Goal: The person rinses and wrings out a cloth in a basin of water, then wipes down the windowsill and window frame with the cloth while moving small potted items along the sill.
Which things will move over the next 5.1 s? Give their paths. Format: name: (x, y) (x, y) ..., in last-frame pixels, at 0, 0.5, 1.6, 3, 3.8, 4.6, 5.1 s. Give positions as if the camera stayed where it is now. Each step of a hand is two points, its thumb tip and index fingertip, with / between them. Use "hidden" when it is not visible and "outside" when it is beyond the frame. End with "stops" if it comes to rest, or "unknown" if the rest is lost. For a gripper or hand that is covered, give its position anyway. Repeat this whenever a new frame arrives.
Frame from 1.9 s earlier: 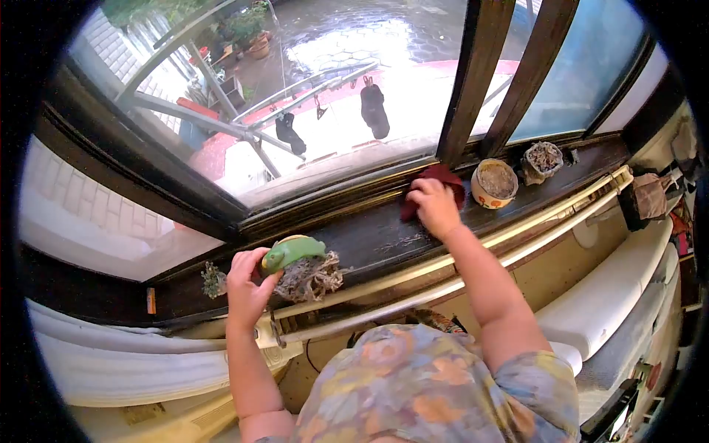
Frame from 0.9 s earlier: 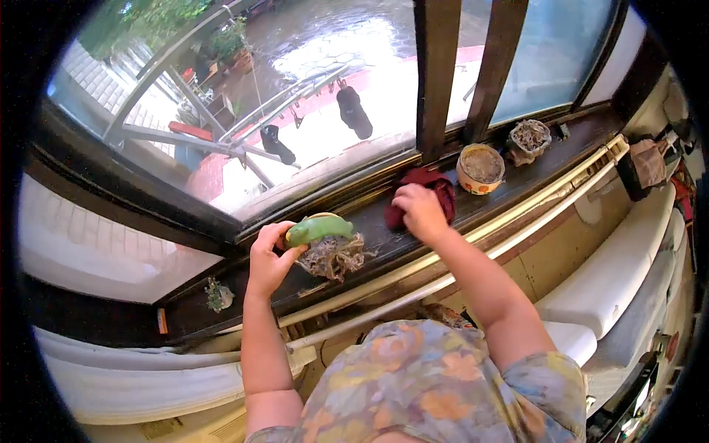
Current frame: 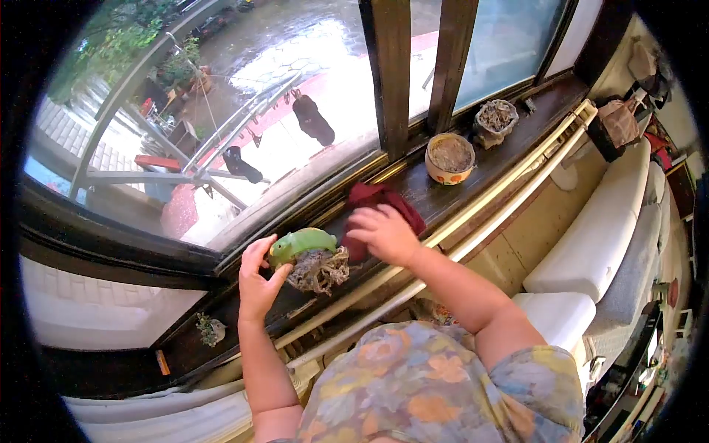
dark red cloth: (382, 213) (404, 196) (383, 206) (466, 155) (394, 14) (412, 134) (421, 142)
round yellow pot of soil: (450, 158) (450, 158) (452, 156) (399, 196) stops
left hand: (286, 266)/(273, 237) (325, 255)/(314, 218) (471, 171)/(451, 116) (428, 206)/(384, 159) (404, 221)/(362, 201) (397, 227)/(362, 207) (386, 234)/(352, 216)
right hand: (370, 245)/(354, 236) (400, 225)/(383, 211) (392, 220)/(380, 207) (466, 175)/(450, 166) (394, 32)/(390, 13) (415, 144)/(407, 130) (419, 154)/(417, 146)

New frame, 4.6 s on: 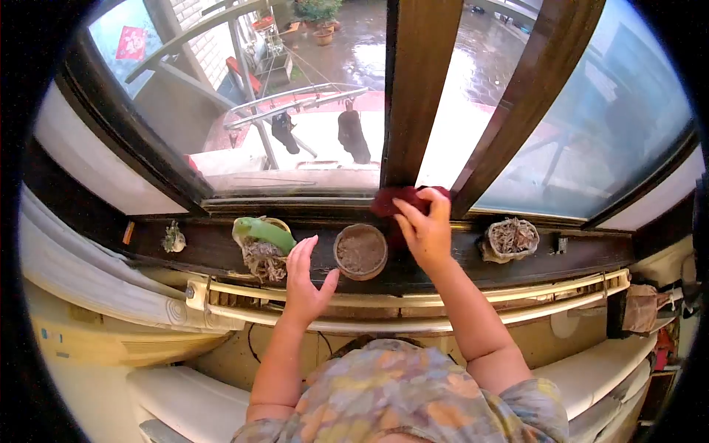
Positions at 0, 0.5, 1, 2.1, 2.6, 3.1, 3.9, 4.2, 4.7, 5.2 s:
dark red cloth: (403, 207) (417, 217) (445, 219) (451, 221) (444, 225) (442, 231) (421, 235) (435, 232) (429, 237) (514, 239)
gray pot with dried succulent: (510, 240) (510, 240) (510, 240) (510, 240) (510, 240) (510, 240) (510, 240) (518, 240) (520, 239) (489, 227)
left hand: (334, 274)/(315, 239) (323, 272)/(305, 240) (333, 270)/(321, 239) (376, 263)/(374, 236) (351, 265)/(350, 242) (336, 266)/(336, 247) (497, 264)/(508, 214) (513, 263)/(528, 209) (522, 257)/(536, 207) (502, 253)/(513, 191)
right hand: (401, 217)/(400, 201) (408, 227)/(410, 219) (454, 222)/(458, 207) (443, 228)/(442, 218) (430, 238)/(424, 218) (420, 242)/(414, 223) (425, 252)/(433, 232) (419, 262)/(424, 237) (421, 276)/(414, 249) (500, 261)/(491, 247)

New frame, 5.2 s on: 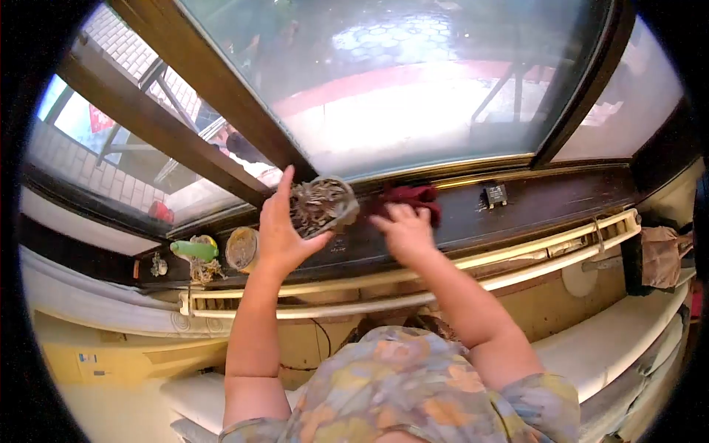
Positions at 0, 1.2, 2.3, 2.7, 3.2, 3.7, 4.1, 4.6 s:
dark red cloth: (408, 204) (434, 211) (465, 216) (472, 216) (446, 207) (547, 190) (533, 198) (530, 194)
gray pot with dried succulent: (321, 206) (324, 234) (356, 220) (341, 222) stops
small black box-shaped component: (495, 196) (495, 196) (495, 196) (495, 196) (499, 195) (446, 198) (441, 211) (438, 208)
left hand: (325, 233)/(289, 169) (320, 259)/(294, 204) (350, 246)/(333, 188) (437, 219)/(440, 209) (495, 204)/(503, 183) (452, 207)/(443, 183) (437, 211)/(441, 203) (431, 207)/(439, 199)
right hand: (392, 233)/(376, 219) (421, 216)/(416, 202) (440, 227)/(435, 208) (434, 241)/(435, 209) (442, 227)/(444, 198) (537, 208)/(527, 190) (525, 217)/(516, 199) (525, 213)/(514, 194)

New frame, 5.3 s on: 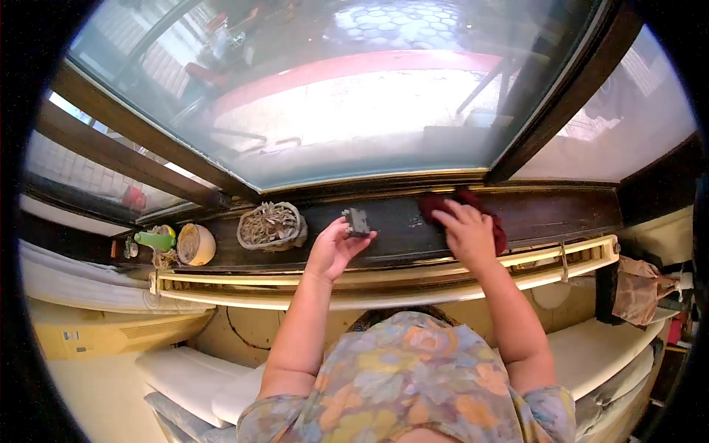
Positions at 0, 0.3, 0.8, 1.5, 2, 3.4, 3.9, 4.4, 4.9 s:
dark red cloth: (461, 217) (459, 223) (409, 231) (416, 246) (411, 225) (420, 263) (424, 259) (406, 244) (419, 244)
small black box-shaped component: (357, 223) (377, 226) (398, 233) (377, 220) (387, 231) (385, 228) (381, 234) (388, 244) (386, 240)
left hand: (347, 225)/(356, 215) (365, 227)/(373, 214) (391, 234)/(399, 215) (366, 223)/(371, 201) (380, 236)/(382, 211) (379, 229)/(378, 213) (360, 224)/(381, 219) (369, 241)/(384, 227) (364, 236)/(383, 221)
right hand: (454, 233)/(442, 213) (465, 228)/(462, 205) (418, 221)/(415, 205) (424, 246)/(418, 228) (424, 245)/(415, 226) (432, 255)/(422, 236) (436, 255)/(431, 235) (419, 262)/(411, 242) (427, 258)/(422, 236)

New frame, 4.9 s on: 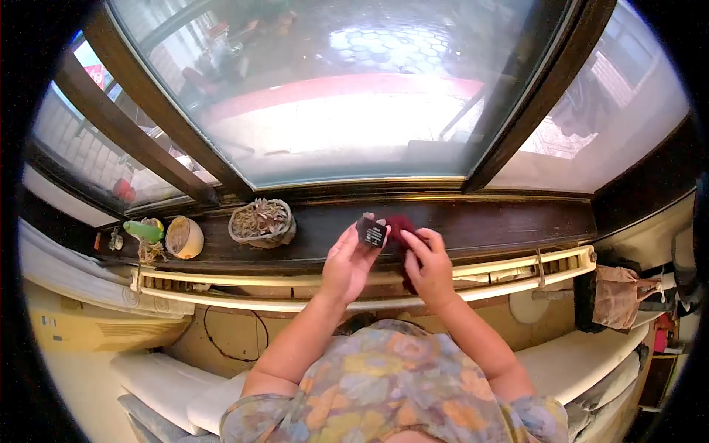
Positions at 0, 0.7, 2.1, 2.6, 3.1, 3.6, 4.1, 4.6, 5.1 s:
dark red cloth: (402, 238) (386, 242) (388, 250) (412, 258) (377, 242) (404, 258) (399, 263) (431, 251) (439, 222)
small black box-shaped component: (372, 234) hidden (368, 242) (370, 236) (364, 234) (358, 231) (360, 233) (352, 232) (348, 225)
left hand: (353, 228)/(370, 216) (386, 260)/(387, 228) (367, 241)/(375, 239) (360, 234)/(372, 231) (364, 236)/(380, 230) (347, 233)/(368, 227) (350, 233)/(364, 229) (349, 228)/(346, 223) (345, 227)/(339, 213)
right hand: (409, 252)/(405, 230) (394, 266)/(385, 247) (396, 261)/(390, 240) (434, 238)/(424, 222) (390, 255)/(380, 236) (415, 254)/(410, 235) (404, 266)/(398, 248) (452, 230)/(443, 215) (464, 206)/(458, 187)

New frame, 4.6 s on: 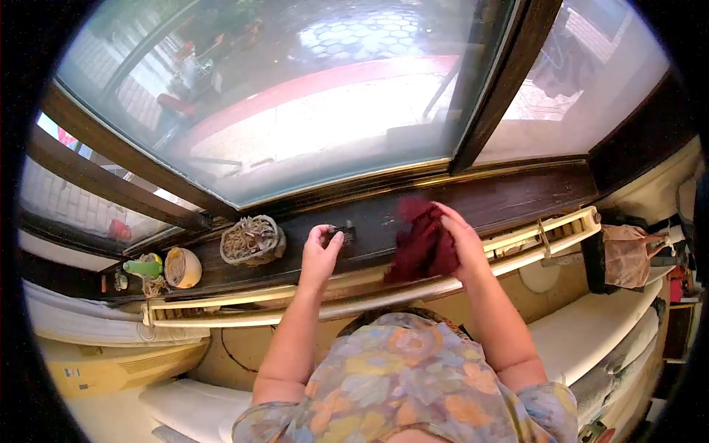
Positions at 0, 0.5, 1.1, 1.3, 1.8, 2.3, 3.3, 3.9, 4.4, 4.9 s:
dark red cloth: (423, 243) (427, 211) (420, 214) (412, 218) (413, 227) (441, 216) (405, 221) (495, 195) (479, 203) (521, 190)
left hand: (337, 231)/(333, 227) (334, 231)/(325, 217) (396, 208)/(406, 202) (388, 205)/(406, 200) (403, 227)/(408, 208) (396, 244)/(397, 232) (359, 265)/(362, 260) (377, 248)/(380, 247) (372, 244)/(375, 243) (369, 245)/(373, 243)
right hand: (442, 218)/(430, 203) (451, 190)/(441, 171) (458, 192)/(453, 183) (457, 203)/(449, 204) (450, 243)/(446, 201) (462, 213)/(465, 186) (381, 238)/(382, 211) (497, 200)/(497, 187) (461, 209)/(466, 189) (519, 191)/(522, 178)

